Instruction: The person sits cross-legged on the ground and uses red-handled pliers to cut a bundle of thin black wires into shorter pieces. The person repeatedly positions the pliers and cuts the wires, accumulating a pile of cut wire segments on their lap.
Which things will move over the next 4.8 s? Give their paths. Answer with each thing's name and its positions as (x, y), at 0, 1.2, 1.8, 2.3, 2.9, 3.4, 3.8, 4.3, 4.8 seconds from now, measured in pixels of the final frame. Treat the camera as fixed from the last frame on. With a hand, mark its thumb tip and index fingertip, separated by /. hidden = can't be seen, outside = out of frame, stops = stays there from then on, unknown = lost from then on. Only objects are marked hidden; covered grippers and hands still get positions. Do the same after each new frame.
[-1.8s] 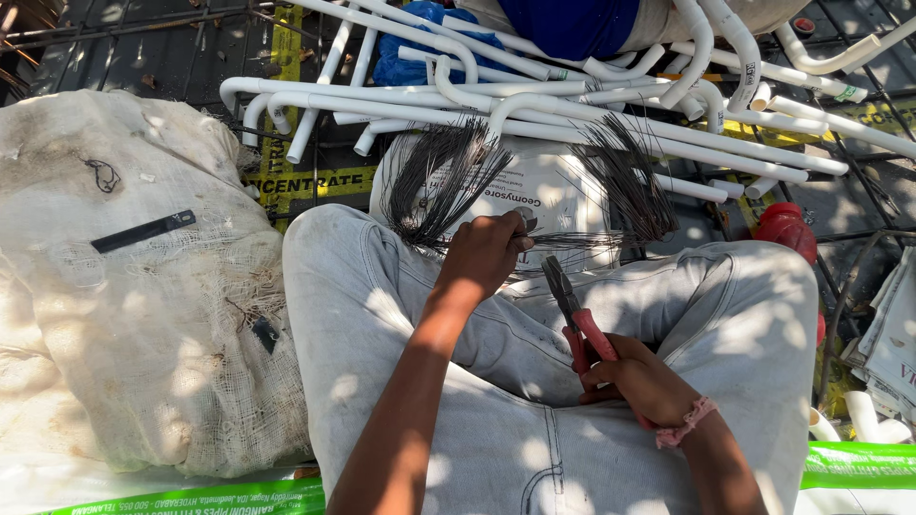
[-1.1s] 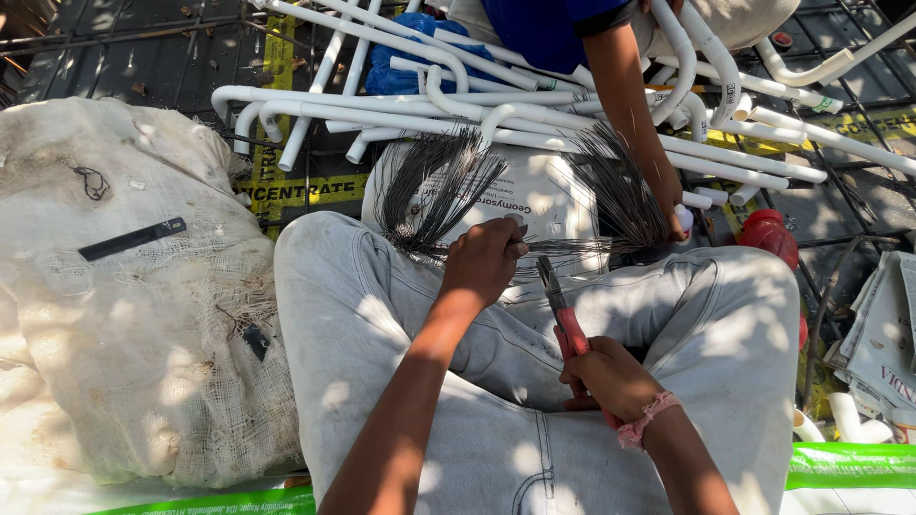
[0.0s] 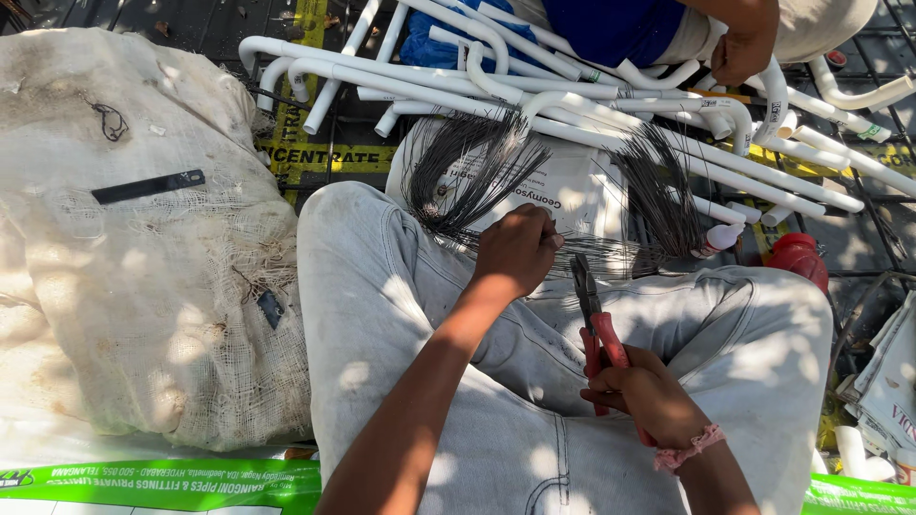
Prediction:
red-handled pliers: (597, 326) (690, 335) (702, 357) (700, 356) (681, 357) (685, 344) (624, 366) (611, 359) (587, 295)
bundle of thin black wires: (555, 243) (538, 269) (540, 288) (545, 288) (553, 189) (592, 235) (591, 251) (586, 243) (560, 239)
left hand: (558, 237)/(546, 235) (544, 281)/(524, 264) (522, 275)/(510, 291) (527, 277)/(512, 305) (531, 163)/(522, 172) (586, 252)/(541, 258) (553, 271)/(583, 233) (584, 255)/(576, 252) (561, 244)/(560, 240)
right hand: (598, 376)/(593, 375) (653, 357)/(648, 346) (666, 356)/(660, 354) (661, 355)/(656, 354) (648, 352)/(642, 353) (654, 379)/(642, 353) (616, 410)/(589, 390) (607, 402)/(584, 398) (581, 320)/(581, 310)

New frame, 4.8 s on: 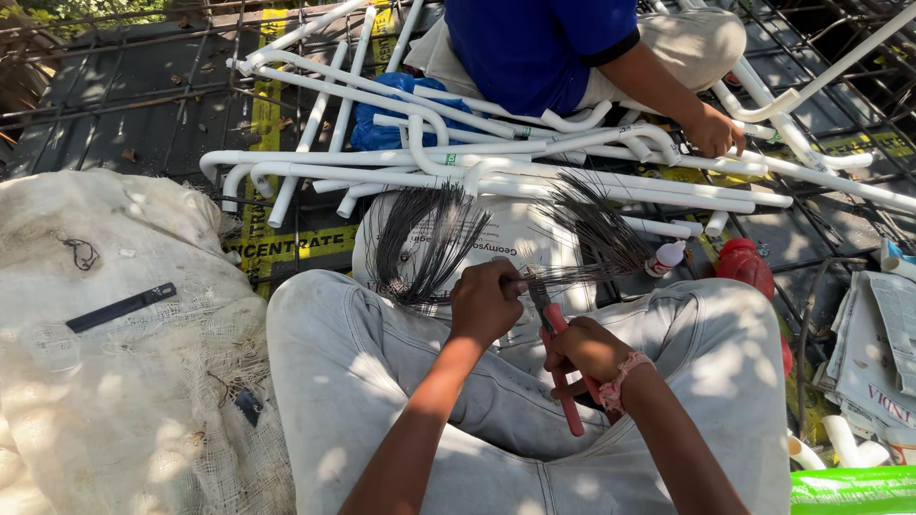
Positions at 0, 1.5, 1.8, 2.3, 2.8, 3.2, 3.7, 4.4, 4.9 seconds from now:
red-handled pliers: (554, 326) (552, 332) (547, 338) (540, 333) (536, 333) (536, 336) stops
bundle of thin black wires: (518, 276) (521, 293) stops
left hand: (520, 282)/(518, 278) (531, 307)/(521, 300) (532, 309)/(526, 300) (521, 306)/(514, 298) (524, 313)/(514, 304) (524, 313)/(513, 301) (526, 309)/(519, 300) (523, 299)/(514, 297) (515, 314)/(514, 292)
right hand: (552, 352)/(551, 341) (545, 361)/(547, 351) (539, 365)/(543, 350) (536, 354)/(534, 337) (537, 351)/(531, 351) (538, 360)/(536, 359) (538, 359)/(540, 354) (542, 362)/(536, 356) (540, 366)/(531, 350)

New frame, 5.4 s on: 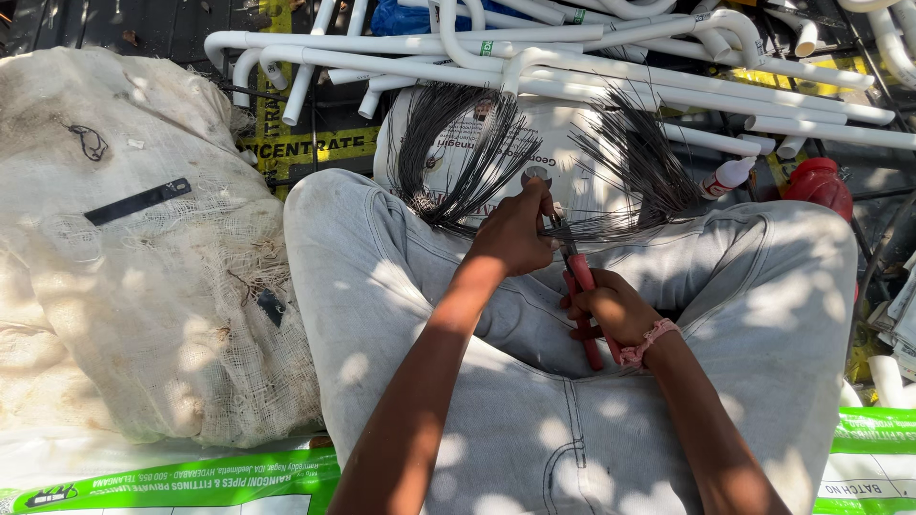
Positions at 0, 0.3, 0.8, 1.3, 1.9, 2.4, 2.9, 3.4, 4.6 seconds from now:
red-handled pliers: (578, 272) (578, 275) (574, 276) (571, 278) (576, 274) (580, 288) (588, 287) (587, 288) (595, 287)
bundle of thin black wires: (547, 223) (547, 226) (545, 226) (546, 227) (547, 224) (550, 222) (556, 205) (546, 187) (545, 190)
left hand: (553, 249)/(544, 212) (541, 257)/(545, 211) (545, 257)/(540, 201) (551, 255)/(544, 223) (559, 239)/(548, 230) (552, 236)/(546, 225) (559, 211)/(552, 205) (546, 163)/(542, 161) (549, 189)/(545, 187)
right hand: (574, 303)/(566, 292) (572, 307)/(568, 296) (568, 305)/(568, 297) (571, 306)/(572, 306) (577, 297)/(579, 298) (586, 318)/(572, 316) (589, 302)/(574, 306) (598, 297)/(570, 300) (594, 302)/(584, 310)

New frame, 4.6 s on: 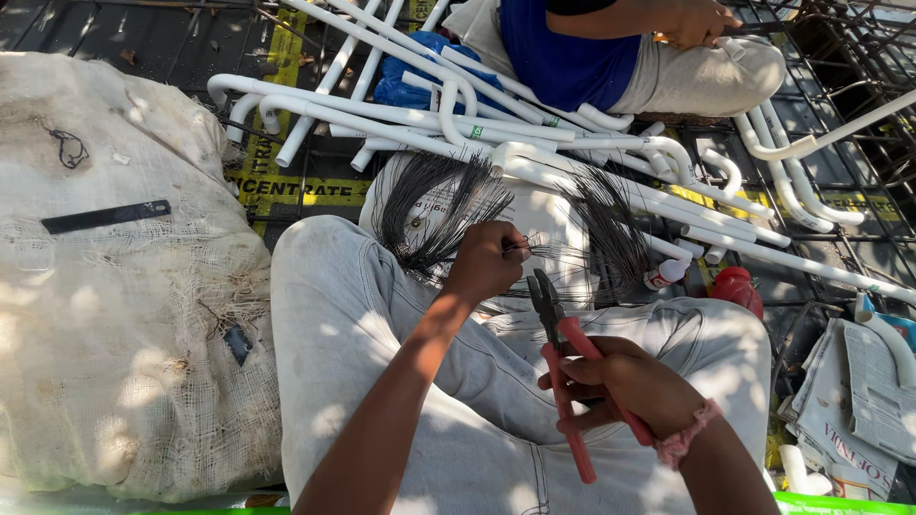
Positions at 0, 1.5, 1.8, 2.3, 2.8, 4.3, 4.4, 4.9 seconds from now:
red-handled pliers: (563, 343) (550, 323) (547, 324) (545, 314) (548, 324) (551, 329) (549, 328) (543, 332)
bundle of thin black wires: (521, 255) (524, 287) (525, 296) (527, 288) (525, 290) (525, 292) (523, 294) (519, 296)
left hand: (524, 254)/(521, 252) (525, 297)/(522, 291) (528, 300)/(519, 295) (534, 291)/(522, 284) (531, 301)/(523, 293) (535, 303)/(524, 295) (533, 304)/(523, 297) (527, 308)/(521, 302)
right hand: (562, 356)/(551, 364) (538, 341)/(538, 344) (534, 338)/(537, 339) (537, 331)/(539, 327) (537, 350)/(540, 340) (546, 363)/(541, 359) (543, 360)/(541, 360) (537, 369)/(538, 368)

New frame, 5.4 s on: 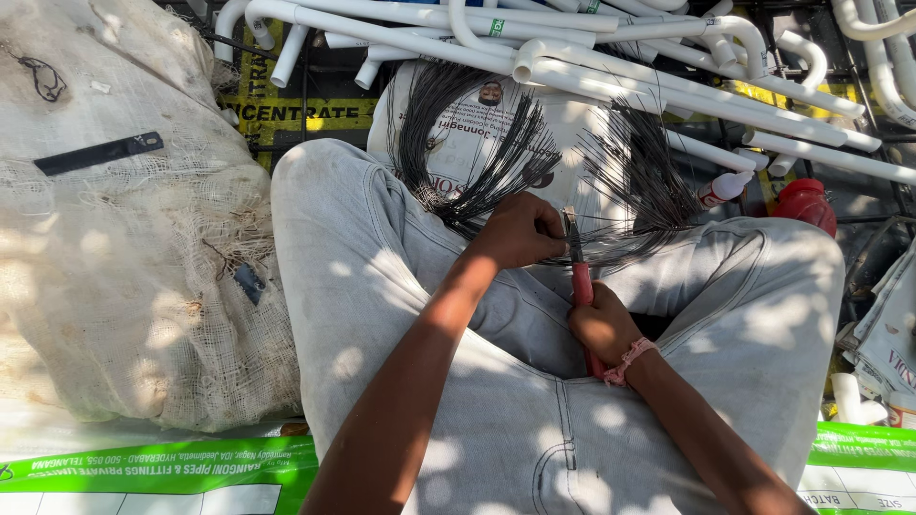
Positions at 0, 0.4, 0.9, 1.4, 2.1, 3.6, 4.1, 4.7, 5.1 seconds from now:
left hand: (563, 250)/(556, 240) (563, 247)/(558, 241) (551, 255)/(545, 248) (552, 257)/(546, 252) (552, 255)/(549, 248) (554, 251)/(554, 244) (544, 249)/(554, 244) (550, 239)/(554, 233) (555, 240)/(557, 228)
right hand: (573, 315)/(573, 308) (573, 316)/(566, 311) (577, 320)/(564, 307) (576, 314)/(564, 304) stops

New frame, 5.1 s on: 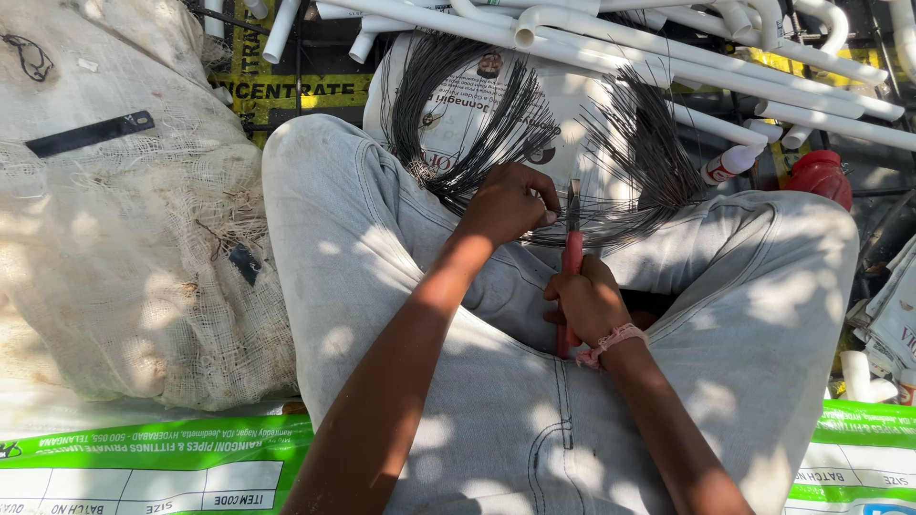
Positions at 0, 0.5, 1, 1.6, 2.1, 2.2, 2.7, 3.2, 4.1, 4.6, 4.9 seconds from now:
right hand: (553, 285)/(558, 276) (558, 289)/(560, 282) (566, 289)/(556, 276) (563, 290)/(546, 278) (569, 288)/(554, 266) (574, 286)/(561, 268) (582, 275)/(566, 262) (574, 288)/(562, 273) (566, 298)/(559, 270) stops

